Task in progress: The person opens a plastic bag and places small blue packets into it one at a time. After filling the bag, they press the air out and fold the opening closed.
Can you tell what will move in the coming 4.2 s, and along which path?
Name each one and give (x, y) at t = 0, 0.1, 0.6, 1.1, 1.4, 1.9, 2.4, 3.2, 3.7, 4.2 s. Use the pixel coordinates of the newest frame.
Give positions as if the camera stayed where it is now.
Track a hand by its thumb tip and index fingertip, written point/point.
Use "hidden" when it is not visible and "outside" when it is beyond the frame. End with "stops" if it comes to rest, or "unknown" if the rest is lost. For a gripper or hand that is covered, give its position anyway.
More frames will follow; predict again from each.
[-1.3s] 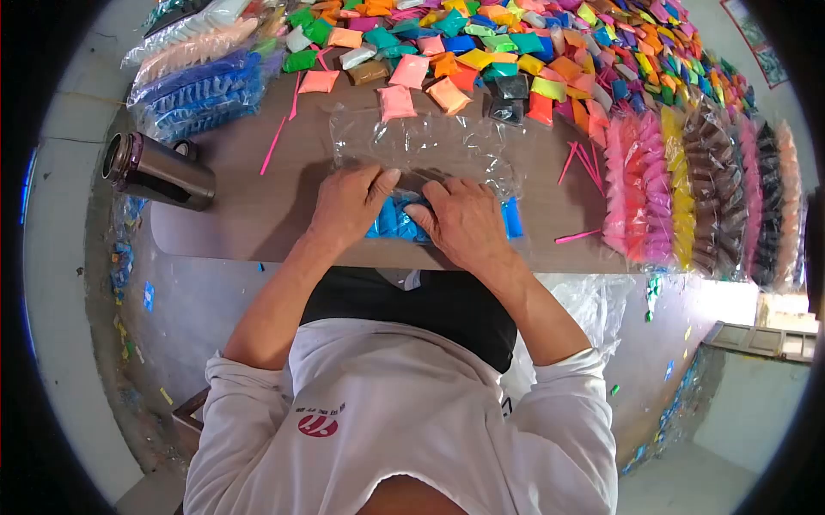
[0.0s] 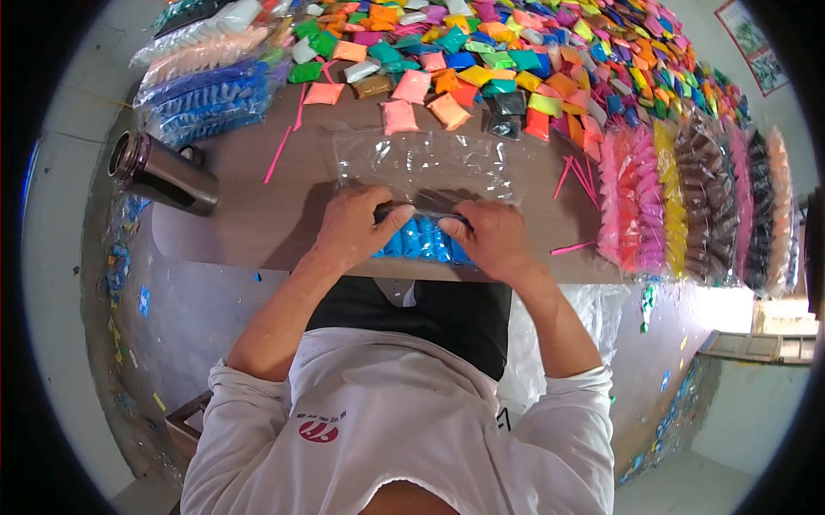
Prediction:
clear plastic bag of blue packets: (433, 236) (433, 238) (430, 235) (437, 234) (428, 227) (408, 204) (415, 203) (425, 201) (433, 197) (466, 196)
left hand: (410, 212)/(387, 208) (411, 219)/(386, 209) (411, 222)/(384, 215) (407, 203)/(395, 196) (386, 227)/(378, 208) (298, 207)/(313, 208) (315, 211)/(313, 228) (325, 216)/(318, 231) (323, 217)/(318, 229) (306, 214)/(312, 231)
right hand: (444, 231)/(461, 216) (444, 197)/(462, 180) (437, 155)/(443, 145) (448, 253)/(445, 246) (445, 245)/(446, 238) (424, 220)/(425, 214) (426, 223)/(427, 214) (497, 229)/(515, 210) (414, 229)/(413, 195) (474, 178)/(478, 177)

